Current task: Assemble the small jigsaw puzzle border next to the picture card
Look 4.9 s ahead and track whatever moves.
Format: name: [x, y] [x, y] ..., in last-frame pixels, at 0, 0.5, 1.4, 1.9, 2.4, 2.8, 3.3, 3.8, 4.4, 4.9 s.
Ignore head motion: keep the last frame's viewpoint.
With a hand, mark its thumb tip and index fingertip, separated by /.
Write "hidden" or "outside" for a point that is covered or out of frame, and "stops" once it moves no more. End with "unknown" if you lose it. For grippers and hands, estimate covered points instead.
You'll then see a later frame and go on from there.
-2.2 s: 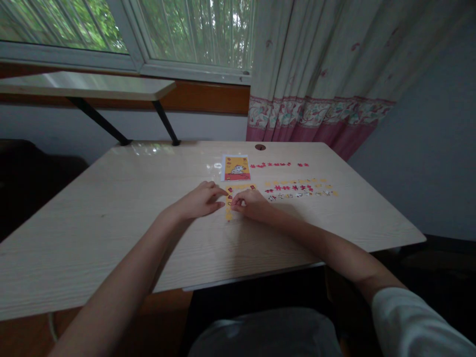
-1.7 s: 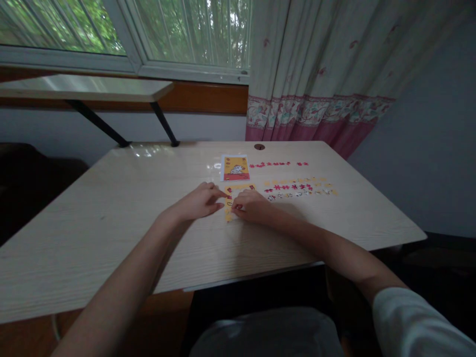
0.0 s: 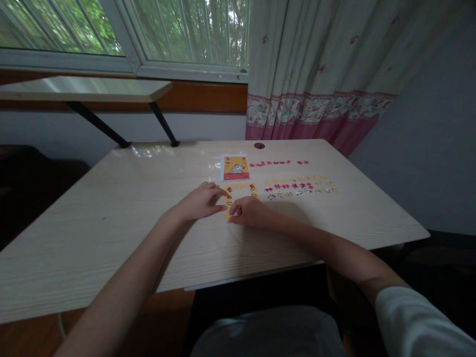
left hand: [225, 208]/[228, 197] [225, 208]/[228, 197] [227, 209]/[228, 198] [228, 209]/[228, 189] [228, 209]/[228, 188] [228, 201]/[227, 184] [224, 186]/[225, 179] [228, 201]/[227, 188] [227, 205]/[226, 190] [223, 196]/[222, 187]
right hand: [231, 220]/[232, 217] [231, 216]/[231, 214] [240, 197]/[238, 199] [255, 207]/[250, 188] [254, 206]/[250, 186] [255, 202]/[251, 185] [258, 196]/[254, 185] [255, 203]/[251, 188] [256, 200]/[253, 187] [267, 165]/[264, 161]

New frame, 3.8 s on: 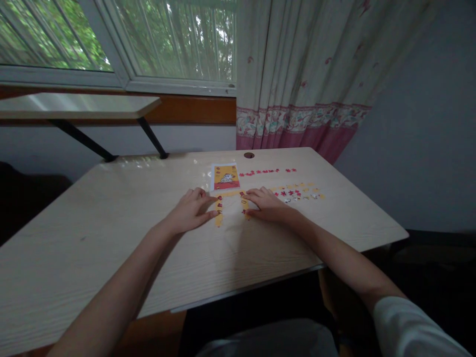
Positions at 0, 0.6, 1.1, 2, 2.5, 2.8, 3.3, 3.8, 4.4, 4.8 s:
red jigsaw edge piece: [254, 174] [254, 174] [254, 174] [254, 173] [258, 181] [255, 182] [251, 183] [245, 205] [235, 207] [236, 206]
left hand: [218, 212]/[218, 199] [217, 217]/[217, 201] [213, 208]/[213, 198] [212, 207]/[213, 199] [212, 207]/[214, 199] [212, 207]/[214, 199] [213, 208]/[215, 199] [234, 214]/[237, 210] [232, 207]/[232, 209] [234, 206]/[234, 208]
right hand: [245, 212]/[242, 198] [247, 210]/[243, 197] [257, 174]/[254, 170] [258, 176]/[256, 174] [262, 181]/[262, 182] [260, 185]/[262, 187] [254, 186]/[257, 188] [247, 207]/[248, 206] [238, 211]/[238, 204] [240, 209]/[239, 205]

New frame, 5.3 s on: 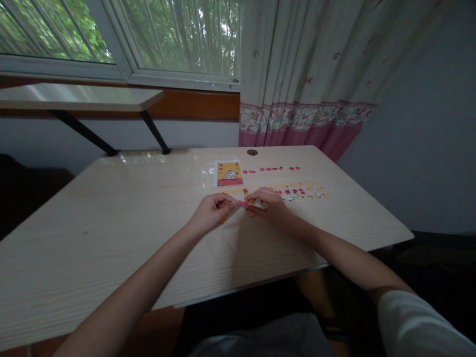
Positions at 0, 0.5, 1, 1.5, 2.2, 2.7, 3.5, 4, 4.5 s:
red jigsaw edge piece: [242, 203] [252, 219] stops
left hand: [237, 204]/[237, 207] [240, 226]/[247, 222] [242, 228]/[248, 223] [242, 227]/[249, 222] [242, 228]/[248, 222] [243, 227]/[249, 221] [245, 227]/[249, 220] [212, 201]/[214, 197] [209, 202]/[212, 199]
right hand: [245, 207]/[246, 203] [256, 222]/[256, 219] [259, 221]/[258, 219] [260, 220]/[258, 218] [259, 219]/[257, 218] [259, 218]/[257, 219] [259, 219]/[257, 221] [284, 167]/[281, 166] [285, 172]/[283, 171]

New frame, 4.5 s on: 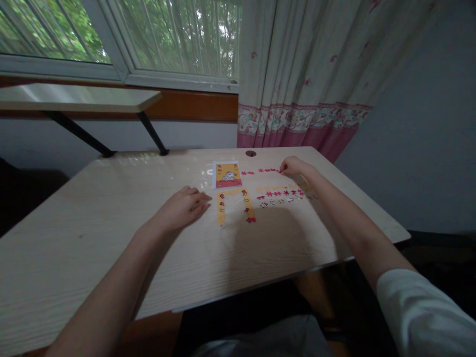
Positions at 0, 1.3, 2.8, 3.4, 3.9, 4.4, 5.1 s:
red jigsaw edge piece: [280, 171] [265, 180] [223, 224] stops
left hand: [208, 204]/[211, 200] [214, 210]/[215, 208] [219, 227]/[218, 226] [212, 225]/[219, 224] [211, 224]/[217, 227] [210, 226]/[216, 229] [209, 228]/[216, 230]
right hand: [283, 173]/[281, 172] [266, 180]/[265, 178] [227, 226]/[226, 227] [224, 230]/[225, 228] [225, 231]/[226, 227] [224, 229]/[226, 225] [236, 218]/[238, 222]

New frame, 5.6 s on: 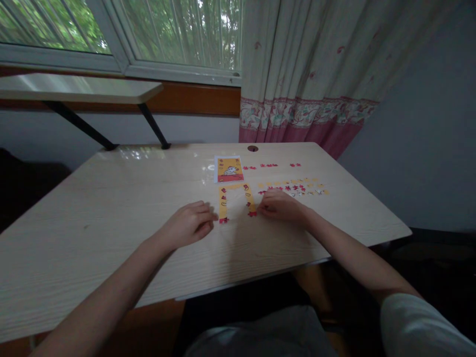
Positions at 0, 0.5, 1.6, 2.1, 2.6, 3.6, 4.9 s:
left hand: [210, 222]/[217, 224] [211, 223]/[224, 223] [214, 216]/[220, 214] [220, 215]/[225, 198] [220, 216]/[224, 197] [220, 215]/[223, 195] [216, 203]/[217, 200]
right hand: [260, 210]/[263, 213] [258, 216]/[260, 219] [258, 208]/[253, 208] [251, 211]/[243, 188] [251, 211]/[245, 192] [251, 209]/[242, 190] [276, 163]/[271, 163]

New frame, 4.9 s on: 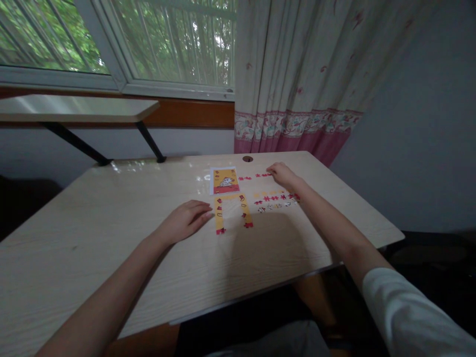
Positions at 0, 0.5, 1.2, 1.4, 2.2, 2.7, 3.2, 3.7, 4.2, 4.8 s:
red jigsaw edge piece: [270, 175] [273, 177] [262, 185] [252, 205] [239, 218] [237, 214] [237, 219] [230, 230] [221, 242] [220, 241]
left hand: [212, 215]/[214, 212] [212, 214]/[214, 212] [213, 213]/[216, 210] [225, 219]/[228, 219] [233, 221]/[235, 222] [232, 219]/[232, 219] [231, 222]/[231, 225] [221, 225]/[222, 229] [208, 219]/[206, 223] [208, 218]/[207, 222]
right hand: [271, 172]/[266, 172] [273, 178]/[272, 178] [265, 187]/[261, 185] [252, 207]/[250, 204] [242, 212]/[239, 210] [241, 217]/[239, 214] [240, 220]/[238, 219] [237, 231]/[235, 232] [231, 240]/[229, 244] [229, 238]/[227, 241]

